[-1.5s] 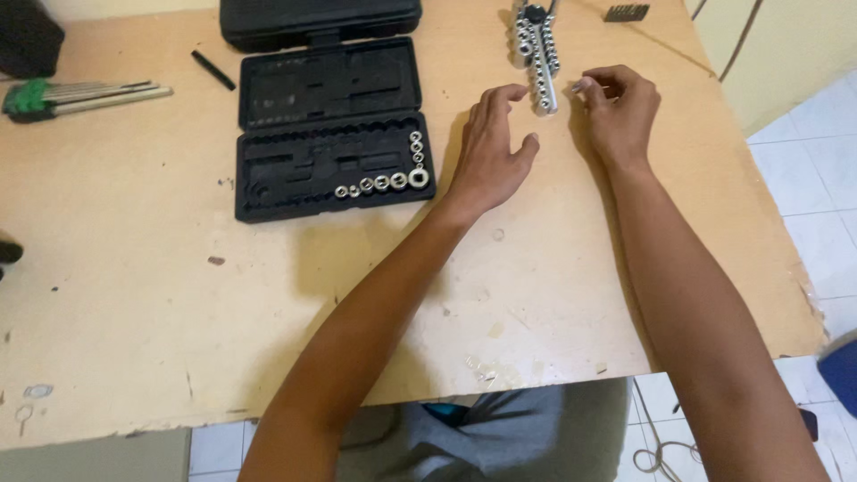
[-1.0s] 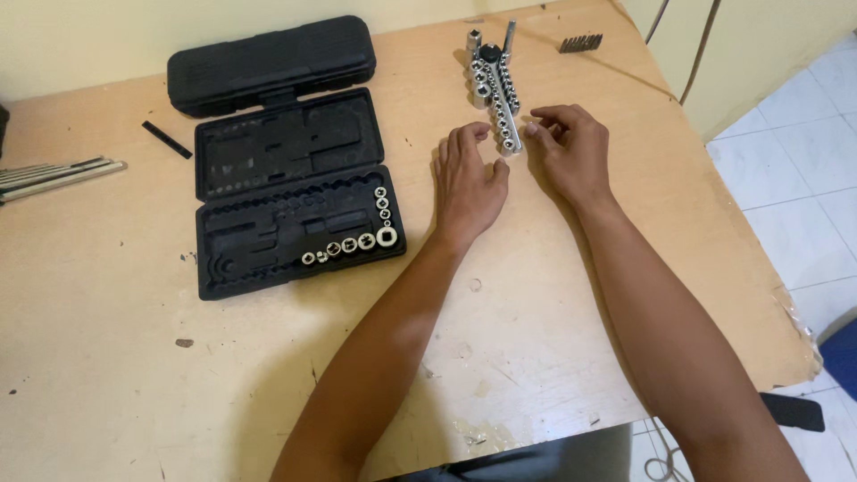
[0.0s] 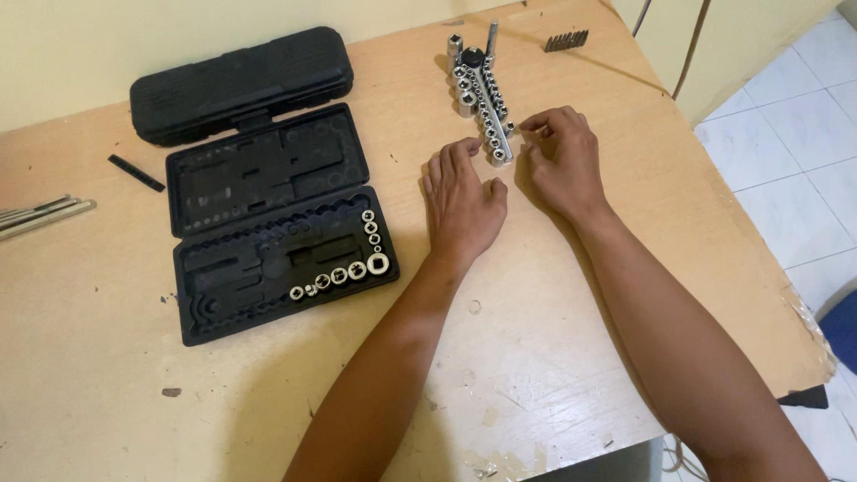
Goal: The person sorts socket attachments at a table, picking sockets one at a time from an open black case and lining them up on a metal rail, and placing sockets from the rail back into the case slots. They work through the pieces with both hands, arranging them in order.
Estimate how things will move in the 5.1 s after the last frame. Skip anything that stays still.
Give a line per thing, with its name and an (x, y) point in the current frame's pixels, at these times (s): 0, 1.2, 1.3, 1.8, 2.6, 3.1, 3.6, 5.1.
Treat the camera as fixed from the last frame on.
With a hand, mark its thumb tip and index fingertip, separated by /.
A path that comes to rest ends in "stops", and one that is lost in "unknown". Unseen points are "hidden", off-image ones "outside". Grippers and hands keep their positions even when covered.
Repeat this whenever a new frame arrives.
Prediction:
left hand: (494, 185)/(473, 143) (510, 185)/(475, 129) (509, 186)/(474, 132) (505, 183)/(475, 134) (500, 185)/(480, 141) (499, 185)/(484, 145) (515, 181)/(478, 130) (314, 282)/(302, 249)
right hand: (530, 145)/(527, 131) (534, 152)/(514, 127) (535, 151)/(515, 126) (531, 153)/(516, 128) (530, 151)/(515, 129) (531, 152)/(514, 129) (530, 153)/(512, 129) (415, 221)/(397, 211)

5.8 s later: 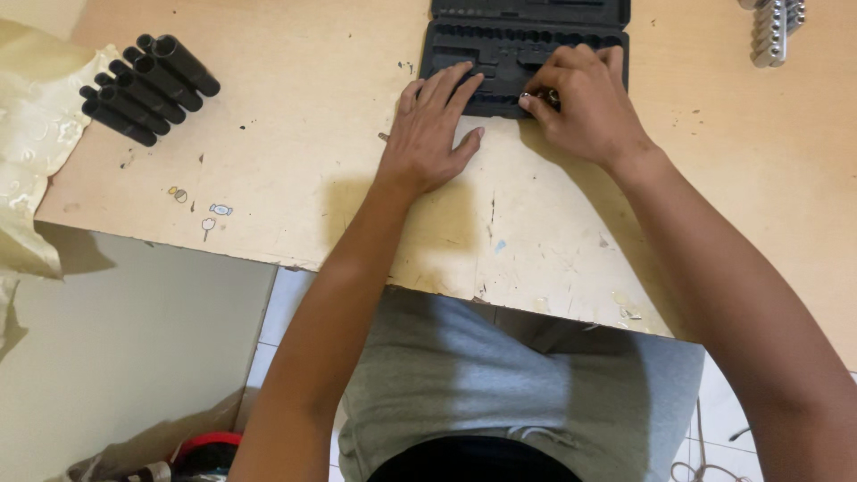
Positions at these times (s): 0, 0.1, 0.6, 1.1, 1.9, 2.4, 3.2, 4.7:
small chrome socket: (526, 98) (524, 93) (530, 77) (656, 57) (817, 48) (809, 50) (813, 40) (804, 38)
left hand: (478, 134)/(475, 76) (477, 134)/(474, 76) (476, 130)/(464, 64) (493, 129)/(494, 68) (740, 98)/(751, 50) (763, 69)/(759, 35) (761, 81)/(754, 38) (759, 81)/(760, 41)
right hand: (528, 102)/(530, 97) (526, 97)/(533, 95) (539, 70)/(542, 76) (673, 55)/(676, 63) (832, 40)/(830, 41) (822, 47)/(822, 48) (814, 54)/(818, 56) (808, 58)/(808, 53)

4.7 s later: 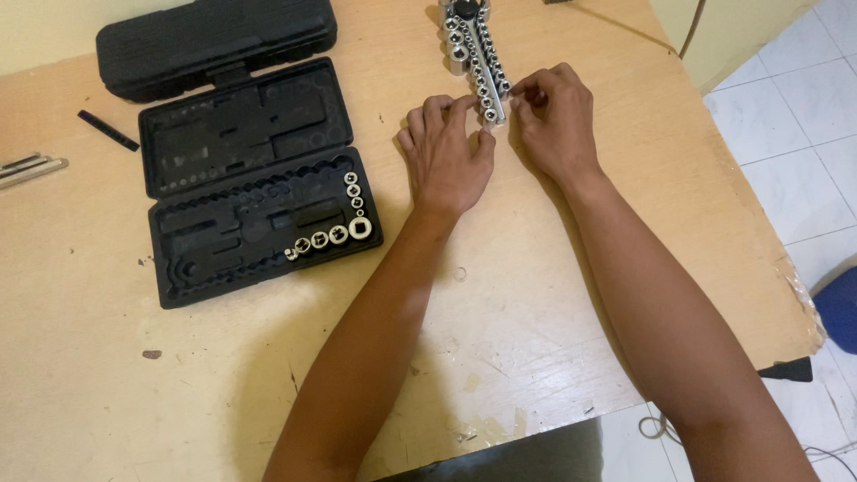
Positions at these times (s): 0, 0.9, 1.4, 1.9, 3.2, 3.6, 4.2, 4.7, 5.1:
small chrome socket: (291, 254) (291, 254) (291, 254) (291, 254) (257, 230) (366, 179) (527, 93) (515, 99) (505, 100)
left hand: (488, 136)/(473, 100) (486, 137)/(471, 99) (488, 150)/(464, 108) (293, 248)/(288, 221) (257, 279)/(224, 233) (251, 310)/(245, 268) (441, 256)/(456, 200) (471, 157)/(455, 109) (476, 161)/(459, 112)
right hand: (518, 101)/(516, 97) (519, 100)/(516, 97) (527, 99)/(520, 81) (411, 167)/(399, 161) (257, 218)/(255, 216) (377, 166)/(379, 171) (542, 88)/(537, 79) (526, 96)/(524, 86) (511, 104)/(506, 94)

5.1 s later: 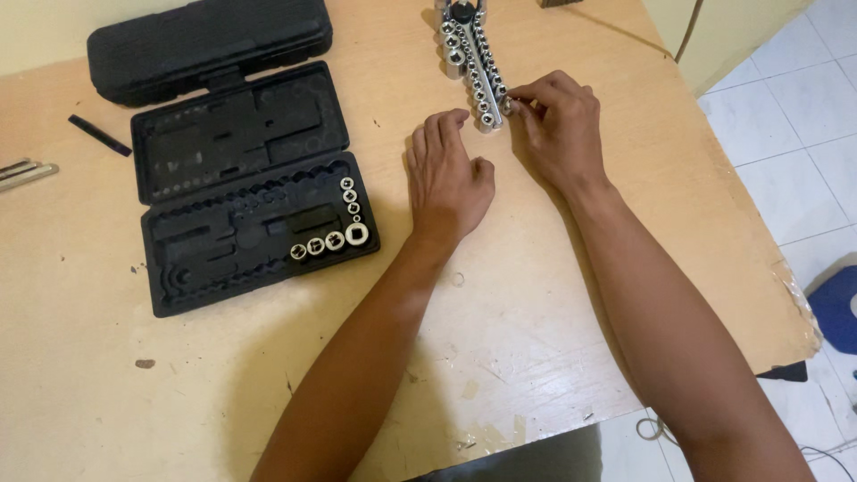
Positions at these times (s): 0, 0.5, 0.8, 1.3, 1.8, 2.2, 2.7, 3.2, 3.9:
medium chrome socket: (299, 252) (299, 252) (299, 252) (299, 252) (299, 252) (299, 252) (299, 252) (299, 244) (300, 233)
left hand: (479, 165)/(463, 116) (480, 168)/(468, 115) (481, 170)/(472, 115) (482, 170)/(472, 114) (481, 170)/(474, 116) (482, 171)/(473, 118) (477, 171)/(469, 123) (329, 250)/(325, 207) (268, 262)/(255, 228)
right hand: (515, 108)/(510, 99) (516, 121)/(518, 92) (511, 119)/(520, 90) (508, 117)/(512, 110) (510, 116)/(513, 111) (513, 116)/(513, 112) (522, 105)/(521, 105) (469, 152)/(448, 142) (307, 238)/(306, 227)

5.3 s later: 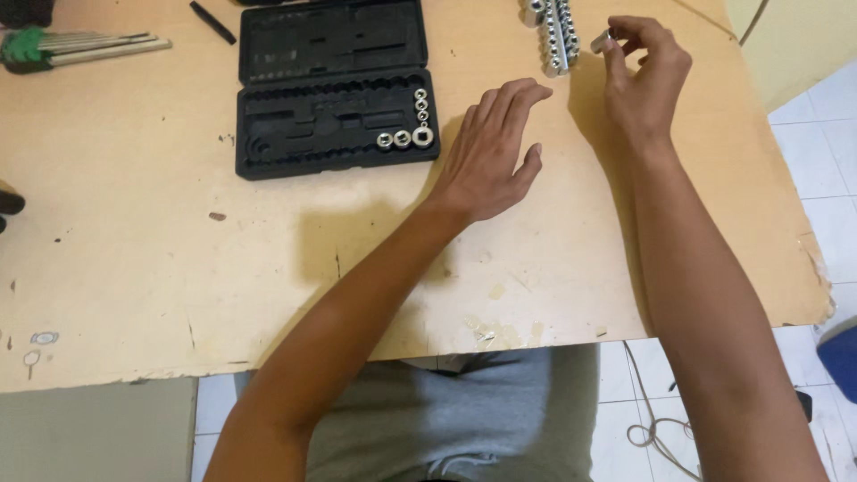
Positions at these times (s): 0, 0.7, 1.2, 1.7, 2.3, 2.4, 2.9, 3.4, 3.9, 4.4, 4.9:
medium chrome socket: (601, 43) (581, 60) (578, 58) (576, 60) (577, 63) (576, 60) (570, 55) stops
left hand: (532, 151)/(544, 92) (544, 119)/(532, 75) (544, 118)/(536, 73) (545, 119)/(536, 74) (545, 118)/(538, 71) (544, 118)/(538, 72) (539, 120)/(536, 81) (484, 151)/(502, 126) (359, 161)/(352, 109) (352, 158)/(337, 109) (351, 156)/(338, 111)
right hand: (610, 47)/(614, 22) (576, 73)/(592, 55) (575, 73)/(584, 67) (573, 71)/(578, 67) (572, 75)/(577, 69) (573, 73)/(577, 68) (579, 78)/(585, 53) (542, 91)/(547, 49) (387, 159)/(385, 115) (378, 137)/(386, 125) (380, 138)/(380, 116)

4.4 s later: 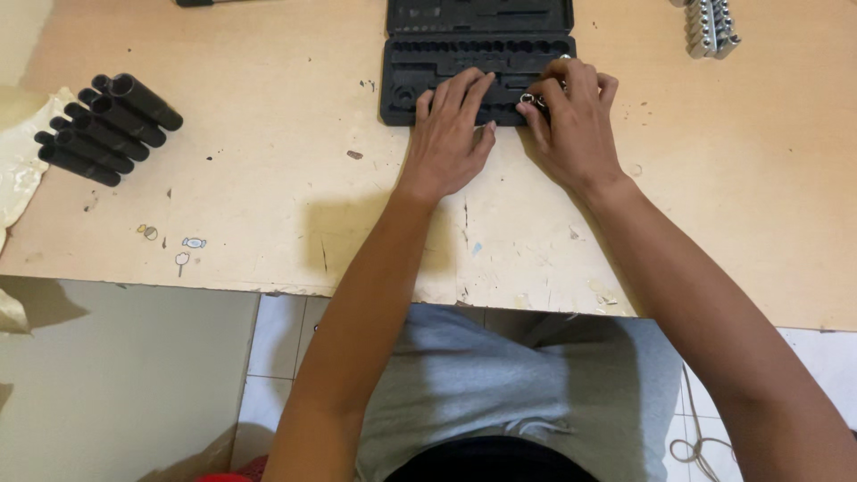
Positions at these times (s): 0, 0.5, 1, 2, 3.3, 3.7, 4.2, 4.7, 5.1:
larger chrome socket: (526, 99) (529, 98) (544, 86) outside outside stops
left hand: (488, 128)/(485, 77) (488, 126)/(486, 79) (490, 127)/(497, 78) (640, 115)/(659, 56) outside outside outside outside outside
right hand: (520, 109)/(532, 98) (522, 111)/(532, 88) (537, 97)/(544, 76) outside outside outside outside outside outside

